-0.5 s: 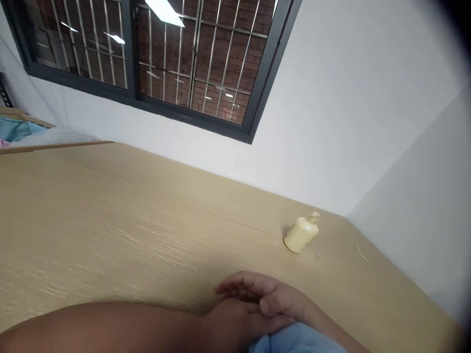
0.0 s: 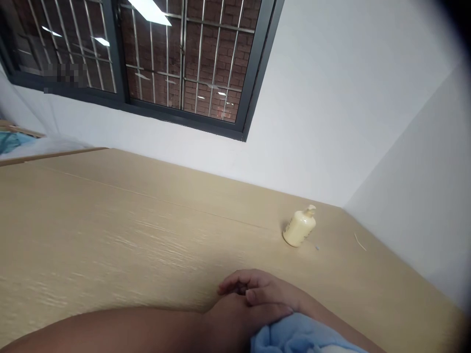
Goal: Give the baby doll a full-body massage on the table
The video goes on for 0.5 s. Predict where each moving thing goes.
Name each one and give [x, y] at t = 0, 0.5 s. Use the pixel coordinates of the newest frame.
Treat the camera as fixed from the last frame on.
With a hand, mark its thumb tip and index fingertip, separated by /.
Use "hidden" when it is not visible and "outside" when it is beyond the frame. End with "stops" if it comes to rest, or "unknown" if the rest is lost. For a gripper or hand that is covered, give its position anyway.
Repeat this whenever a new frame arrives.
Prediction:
baby doll in blue overalls: [298, 336] [292, 323]
left hand: outside/[294, 314] [270, 335]/[284, 311]

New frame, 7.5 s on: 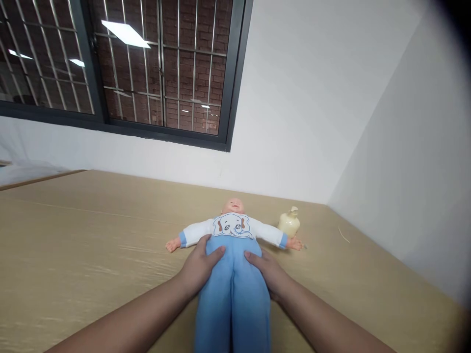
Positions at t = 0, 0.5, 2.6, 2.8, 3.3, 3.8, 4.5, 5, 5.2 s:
baby doll in blue overalls: [234, 257] [234, 256] [226, 288] [225, 292] [221, 294] stops
left hand: [223, 245]/[215, 235] [218, 243]/[214, 236] [229, 217]/[229, 216] [234, 220]/[231, 217] [230, 222]/[230, 215] [224, 226]/[223, 212] [232, 224]/[229, 216] [222, 227]/[225, 215] [224, 226]/[226, 215]
right hand: [248, 251]/[239, 243] [250, 250]/[253, 239] unknown

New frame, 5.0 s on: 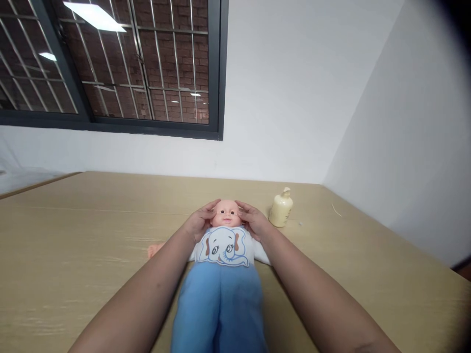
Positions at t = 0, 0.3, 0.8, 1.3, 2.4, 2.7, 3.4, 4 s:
left hand: [218, 213]/[221, 202] [220, 211]/[221, 202] [228, 210]/[223, 204] [219, 213]/[221, 203] [227, 210]/[224, 203] [225, 210]/[225, 204] [220, 211]/[222, 203] [229, 211]/[222, 203]

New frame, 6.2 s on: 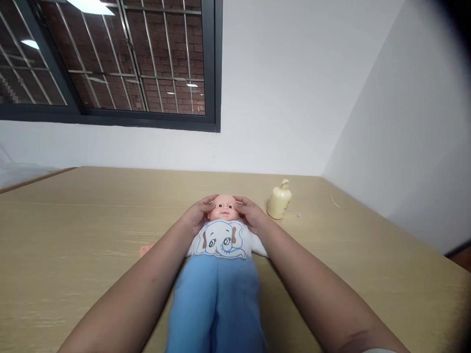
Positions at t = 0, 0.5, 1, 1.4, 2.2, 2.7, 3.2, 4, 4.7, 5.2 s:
right hand: [233, 205]/[233, 199] [234, 204]/[233, 197] [228, 203]/[232, 197] [232, 204]/[233, 197] [225, 219]/[232, 194] [226, 215]/[232, 193] [233, 211]/[231, 196] [226, 216]/[231, 193] [234, 206]/[231, 196] [225, 216]/[232, 194]

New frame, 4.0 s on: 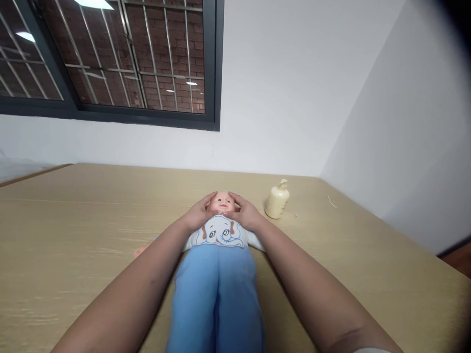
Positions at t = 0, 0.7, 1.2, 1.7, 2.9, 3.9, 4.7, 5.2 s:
left hand: [224, 211]/[216, 193] [216, 202]/[216, 194] [223, 213]/[217, 193] [216, 213]/[218, 195] [223, 212]/[219, 195] stops
right hand: [223, 214]/[229, 192] [232, 205]/[229, 195] [223, 215]/[230, 193] [228, 213]/[230, 193] [224, 215]/[231, 193] [223, 212]/[232, 193] [228, 214]/[231, 194] [226, 210]/[231, 194]

